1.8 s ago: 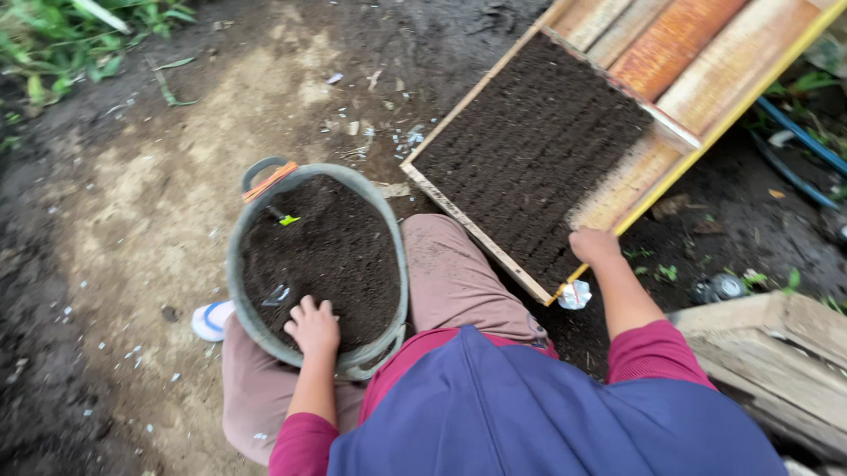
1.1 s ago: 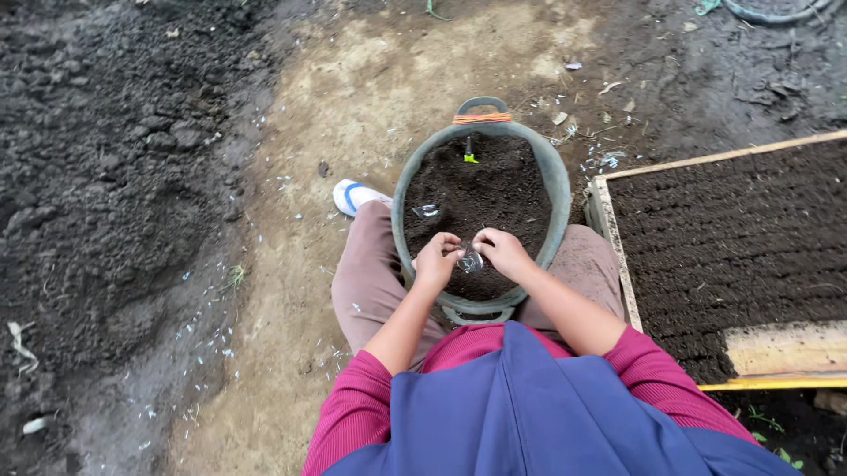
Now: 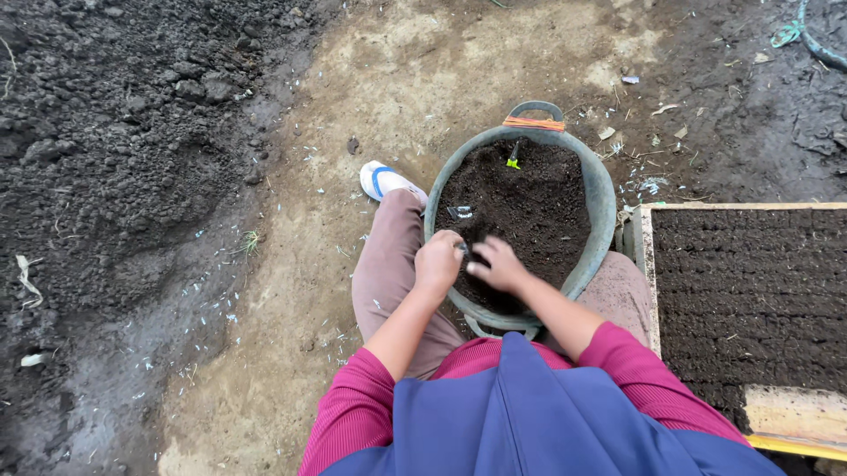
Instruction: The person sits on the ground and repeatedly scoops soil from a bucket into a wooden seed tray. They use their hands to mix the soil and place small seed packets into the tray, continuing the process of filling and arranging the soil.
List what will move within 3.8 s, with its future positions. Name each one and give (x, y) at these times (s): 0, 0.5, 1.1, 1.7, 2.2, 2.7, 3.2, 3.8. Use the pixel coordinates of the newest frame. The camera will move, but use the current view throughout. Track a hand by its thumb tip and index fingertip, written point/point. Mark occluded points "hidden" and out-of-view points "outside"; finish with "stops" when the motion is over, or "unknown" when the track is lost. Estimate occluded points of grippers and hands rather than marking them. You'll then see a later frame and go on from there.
small clear plastic seedling bag: (462, 250) (488, 268) (482, 261) (529, 271) (781, 403) hidden hidden hidden
small clear plastic seedling bag: (461, 212) (461, 212) (461, 212) (461, 212) (461, 212) (461, 212) (477, 215) (503, 260)
left hand: (458, 248)/(462, 243) (482, 271)/(485, 269) (483, 268)/(481, 277) (521, 281)/(520, 279) (639, 341)/(657, 321) (458, 205)/(466, 197) (475, 202)/(479, 211) (503, 248)/(503, 238)
right hand: (468, 267)/(472, 247) (497, 232)/(492, 244) (474, 242)/(471, 236) (533, 278)/(534, 266) (778, 409)/(790, 407) (753, 383)/(759, 390) (706, 274)/(704, 259) (510, 249)/(508, 250)

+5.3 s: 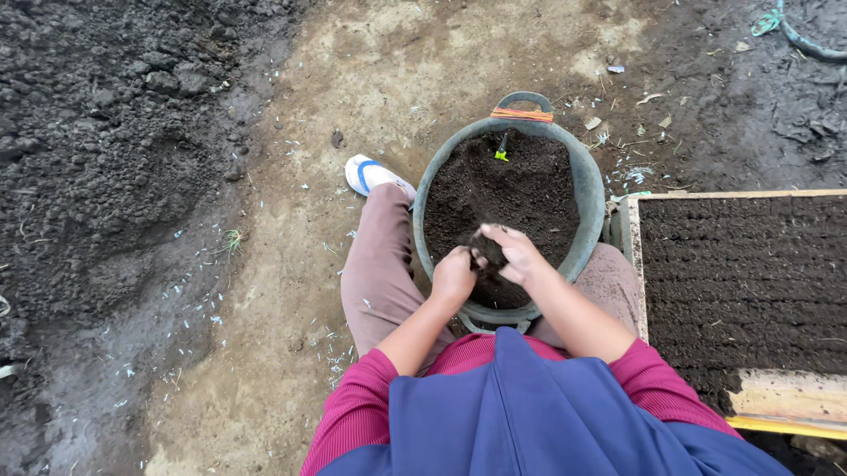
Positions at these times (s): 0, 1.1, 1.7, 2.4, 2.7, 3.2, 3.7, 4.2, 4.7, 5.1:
small clear plastic seedling bag: (476, 262) (475, 255) (769, 399) hidden hidden hidden hidden hidden hidden hidden
bundle of plastic bags with a red rubber band: (646, 423) (646, 423) (646, 423) (646, 423) (639, 408) (803, 391) (513, 261) (489, 246) (498, 257) (497, 259)
left hand: (472, 268)/(472, 259) (471, 268)/(470, 250) (581, 300)/(585, 292) (518, 281)/(520, 273) (515, 281)/(516, 273) (525, 281)/(528, 273) (537, 283)/(540, 267) (505, 271)/(491, 230) (504, 272)/(495, 244) (504, 270)/(494, 248)
right hand: (479, 230)/(479, 235) (475, 266)/(474, 249) (767, 409)/(776, 409) (746, 446)/(753, 451) (649, 416)/(676, 412) (815, 402)/outside (536, 300)/(556, 237) (504, 265)/(506, 242) (508, 275)/(514, 234) (508, 265)/(517, 255)

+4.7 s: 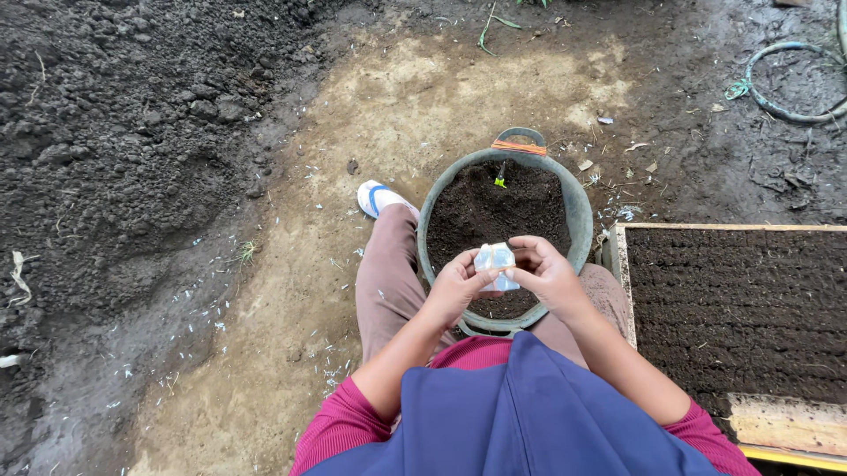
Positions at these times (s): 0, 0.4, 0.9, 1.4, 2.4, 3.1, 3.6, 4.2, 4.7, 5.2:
bundle of plastic bags with a red rubber band: (496, 267) (496, 266) (495, 271) (491, 269) (493, 274) (462, 240) (456, 189) (446, 198) stops
thin stack of whitish plastic bags: hidden hidden hidden hidden (500, 257) (549, 238) (537, 243) (511, 257) (500, 268) (509, 276)
left hand: (500, 272)/(494, 250) (501, 272)/(493, 254) (501, 278)/(483, 242) (492, 281)/(497, 258) (494, 281)/(485, 252) (460, 247)/(447, 222) (451, 193)/(449, 174) (515, 247)/(510, 251) (503, 258)/(521, 249) (505, 279)/(510, 282)
right hand: (504, 275)/(511, 240) (505, 262)/(512, 253) (506, 258)/(511, 266) (504, 265)/(508, 263) (520, 249)/(520, 245) (561, 242)/(563, 241) (548, 238)/(554, 237) (517, 266)/(520, 244) (527, 260)/(539, 241) (495, 268)/(497, 256)

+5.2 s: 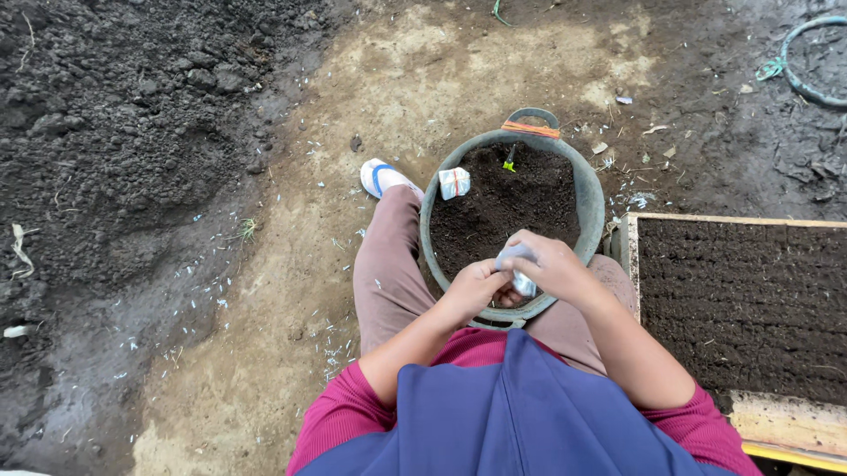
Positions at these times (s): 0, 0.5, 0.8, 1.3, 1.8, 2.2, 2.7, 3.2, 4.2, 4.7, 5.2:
thin stack of whitish plastic bags: (519, 270) (492, 265) (508, 237) (547, 223) (522, 239) (518, 245) (512, 249) (511, 253) (485, 247) (472, 244) (459, 225)
left hand: (514, 271)/(519, 275) (467, 225)/(517, 223) (477, 225)/(538, 224) (507, 225)/(519, 249) (517, 243)/(512, 241) (497, 240)/(504, 245) (495, 244)/(502, 240) (498, 238)/(508, 238) (484, 247)/(484, 249) (459, 250)/(463, 243) (452, 217)/(445, 226)
right hand: (504, 261)/(507, 249) (498, 271)/(498, 265) (509, 236)/(505, 242) (550, 209)/(546, 213) (526, 225)/(523, 227) (520, 229)/(518, 230) (515, 231)/(512, 241) (510, 239)/(501, 256) (490, 239)/(490, 241) (477, 245)/(466, 237) (464, 223)/(457, 223)

